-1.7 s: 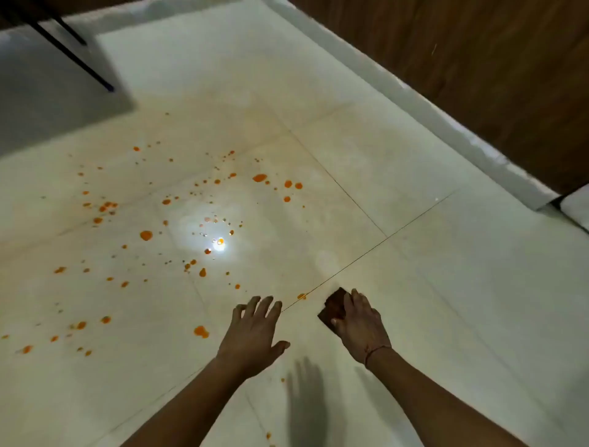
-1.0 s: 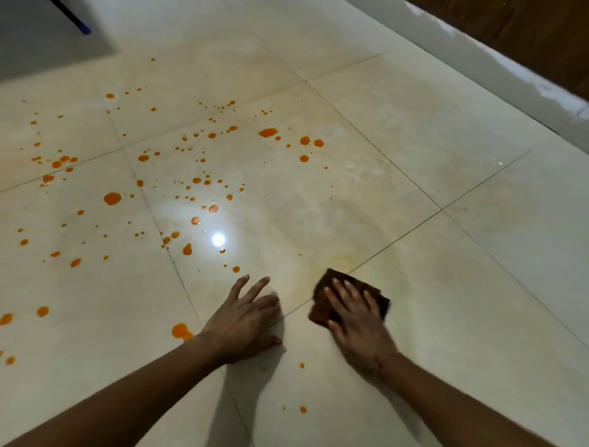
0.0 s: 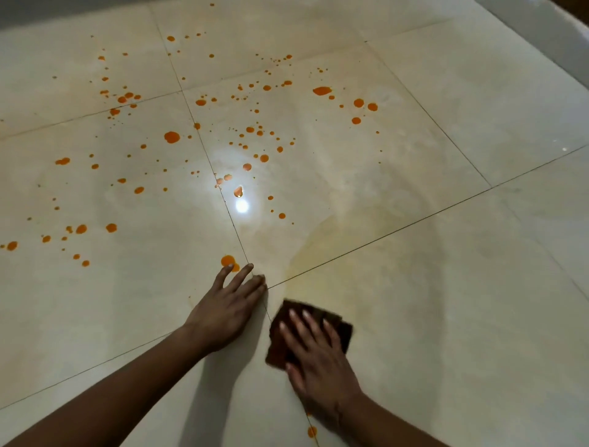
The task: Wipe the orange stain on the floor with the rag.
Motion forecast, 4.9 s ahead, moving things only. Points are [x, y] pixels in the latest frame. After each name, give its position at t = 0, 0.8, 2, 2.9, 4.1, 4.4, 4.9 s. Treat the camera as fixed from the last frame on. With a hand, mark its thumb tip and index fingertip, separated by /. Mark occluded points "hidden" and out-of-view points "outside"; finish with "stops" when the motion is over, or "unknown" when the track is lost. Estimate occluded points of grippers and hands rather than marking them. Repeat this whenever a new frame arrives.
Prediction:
dark brown folded rag: [308, 336] [336, 446] [292, 295] [218, 269] [240, 257] [245, 233] [192, 272]
left hand: [247, 302]/[255, 285] [242, 387]/[238, 356] [180, 323]/[162, 294] [168, 307]/[166, 282] [213, 318]/[188, 252] [215, 318]/[189, 251] [171, 314]/[128, 267]
right hand: [287, 368]/[283, 322] outside/[305, 438] [269, 313]/[269, 279] [203, 292]/[194, 264] [227, 282]/[214, 260] [229, 248]/[217, 226] [180, 291]/[160, 273]

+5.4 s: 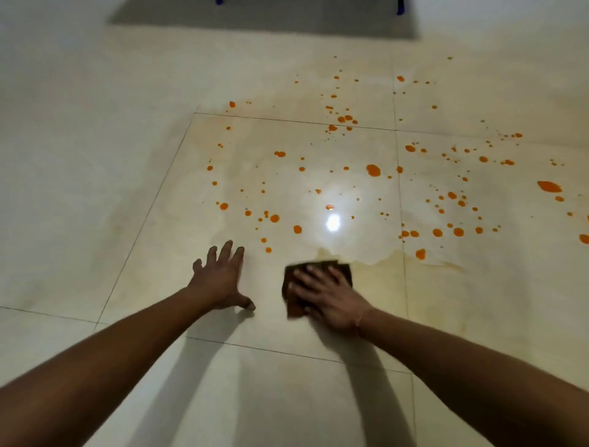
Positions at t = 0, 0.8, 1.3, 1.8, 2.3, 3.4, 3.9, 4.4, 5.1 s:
dark brown folded rag: [317, 288] [283, 258] [275, 215] [252, 217] [248, 239] [217, 215] [217, 168] [231, 188] [216, 165]
left hand: [254, 308]/[239, 245] [218, 282]/[192, 227] [219, 282]/[191, 223] [220, 280]/[191, 223] [192, 245]/[170, 196] [189, 248]/[170, 197] [196, 241]/[169, 197] [201, 231]/[174, 199] [161, 189]/[171, 143]
right hand: [305, 302]/[290, 280] [271, 273]/[266, 246] [257, 224]/[258, 203] [234, 233]/[233, 208] [240, 264]/[228, 240] [218, 235]/[198, 226] [209, 182]/[194, 169] [237, 203]/[218, 201] [219, 173]/[203, 176]

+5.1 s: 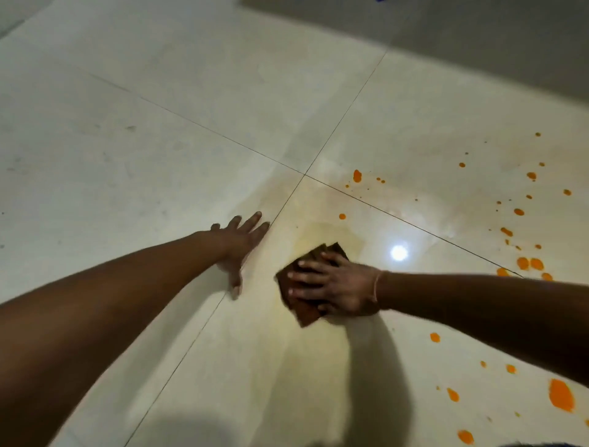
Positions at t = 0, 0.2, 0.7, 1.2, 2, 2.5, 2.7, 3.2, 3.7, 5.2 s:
dark brown folded rag: [313, 282] [297, 262] [333, 234] [351, 191] [332, 226] [403, 220] [394, 275] [471, 291] [442, 349] outside
left hand: [233, 296]/[264, 218] [223, 303]/[260, 222] [270, 243]/[288, 173] [306, 226]/[304, 151] unknown
right hand: [315, 305]/[291, 287] [281, 283]/[267, 260] [317, 246]/[311, 221] [333, 197]/[334, 174] [314, 242]/[310, 214] [377, 227]/[387, 201] [370, 289]/[376, 253] [439, 292]/[462, 266] [408, 359]/[425, 317] outside

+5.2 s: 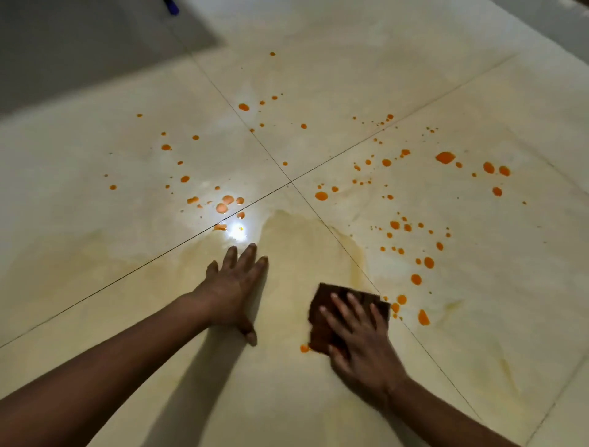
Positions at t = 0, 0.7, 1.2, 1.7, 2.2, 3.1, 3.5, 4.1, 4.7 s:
dark brown folded rag: [348, 321] [353, 334] [404, 302] [367, 286] [320, 366] [462, 271] [430, 241] [386, 238] [321, 235]
left hand: [253, 340]/[264, 254] [287, 321]/[293, 241] [290, 322]/[301, 242] [289, 323]/[301, 242] [269, 320]/[274, 250] [323, 321]/[325, 242] [321, 318]/[326, 239] [323, 314]/[312, 234] [322, 307]/[275, 247]
right hand: [330, 350]/[323, 306] [327, 363]/[325, 316] [380, 317]/[386, 281] [341, 304]/[350, 266] [304, 407]/[290, 356] [438, 268]/[451, 246] [405, 243]/[415, 220] [383, 257]/[363, 231] [319, 260]/[295, 239]

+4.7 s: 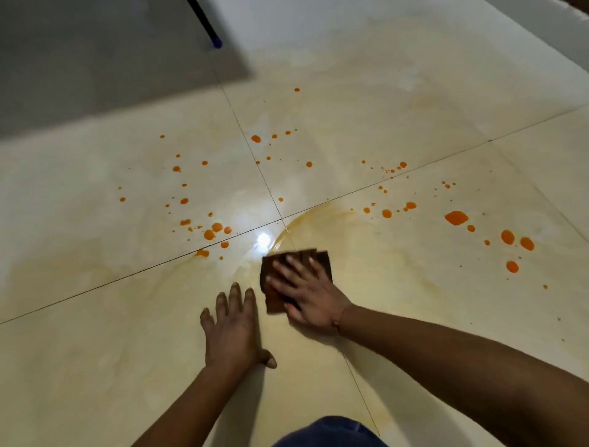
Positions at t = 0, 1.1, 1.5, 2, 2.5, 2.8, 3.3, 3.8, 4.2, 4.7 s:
dark brown folded rag: [296, 280] [275, 237] [253, 207] [187, 291] [195, 200] [186, 200] [162, 268] [151, 213] [123, 196] [119, 184]
left hand: [278, 357]/[246, 284] [213, 339]/[181, 268] [160, 326]/[115, 265] [155, 328]/[115, 265] [155, 328]/[114, 265] [155, 328]/[115, 265] [155, 325]/[100, 268] [118, 292]/[90, 239] [113, 270]/[75, 210] [113, 266]/[69, 210]
right hand: [287, 306]/[270, 278] [259, 258]/[252, 231] [229, 218]/[231, 195] [181, 314]/[159, 297] [175, 217]/[172, 197] [165, 218]/[162, 197] [155, 293]/[134, 275] [135, 231]/[126, 207] [105, 215]/[99, 191] [104, 198]/[96, 178]

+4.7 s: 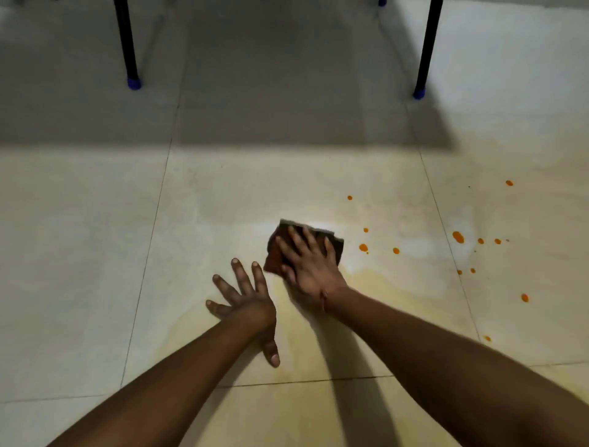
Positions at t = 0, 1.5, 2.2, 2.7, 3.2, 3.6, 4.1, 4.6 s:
dark brown folded rag: [304, 251] [401, 227] [446, 282] [488, 332] [511, 307] [500, 296] [496, 256] [498, 264]
left hand: [284, 358]/[247, 264] [315, 294]/[271, 215] [375, 326]/[376, 241] [391, 323]/[391, 233] [393, 324]/[393, 232] [394, 322]/[394, 231] [394, 323]/[396, 230] [442, 274]/[434, 197]
right hand: [285, 263]/[280, 233] [381, 234]/[383, 207] [424, 291]/[429, 259] [459, 342]/[467, 306] [488, 319]/[495, 287] [478, 314]/[482, 275] [468, 259]/[478, 233] [471, 269]/[479, 240]

